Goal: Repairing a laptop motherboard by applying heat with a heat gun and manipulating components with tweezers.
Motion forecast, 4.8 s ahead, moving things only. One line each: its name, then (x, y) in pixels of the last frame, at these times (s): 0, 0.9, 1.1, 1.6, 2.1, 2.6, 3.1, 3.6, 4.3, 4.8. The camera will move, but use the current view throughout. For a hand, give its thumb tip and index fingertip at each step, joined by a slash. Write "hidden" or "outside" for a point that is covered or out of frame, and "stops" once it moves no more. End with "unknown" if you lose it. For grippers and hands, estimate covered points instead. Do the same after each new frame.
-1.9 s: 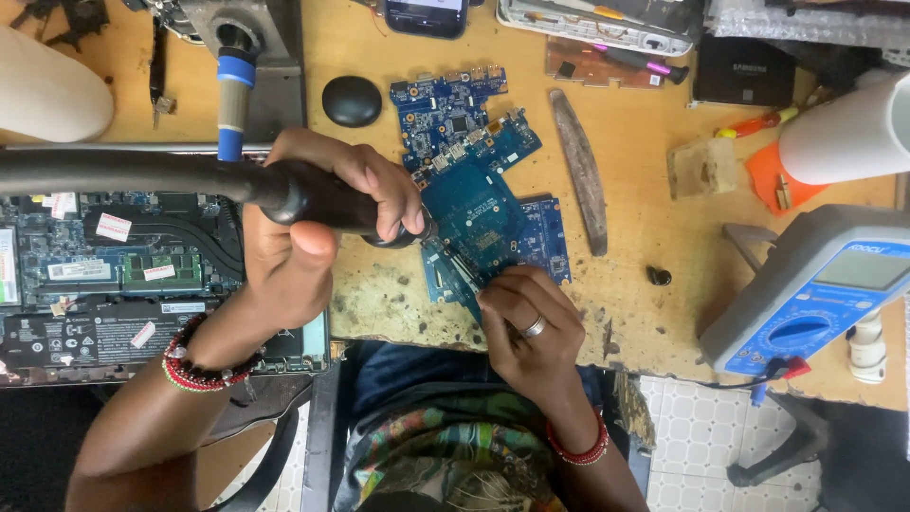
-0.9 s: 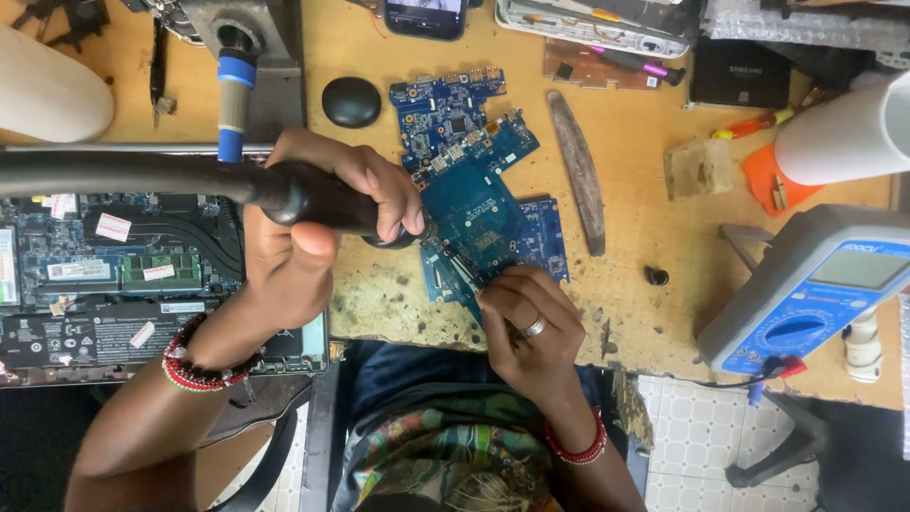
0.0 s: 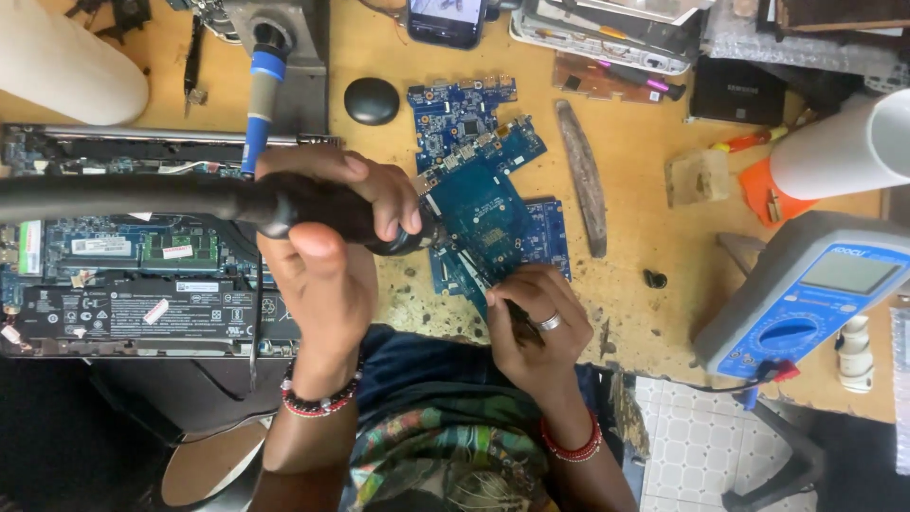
left hand: (319, 236)/(350, 183) (331, 232)/(344, 201) (335, 235)/(347, 205) (332, 234)/(354, 205) (338, 236)/(357, 207) stops

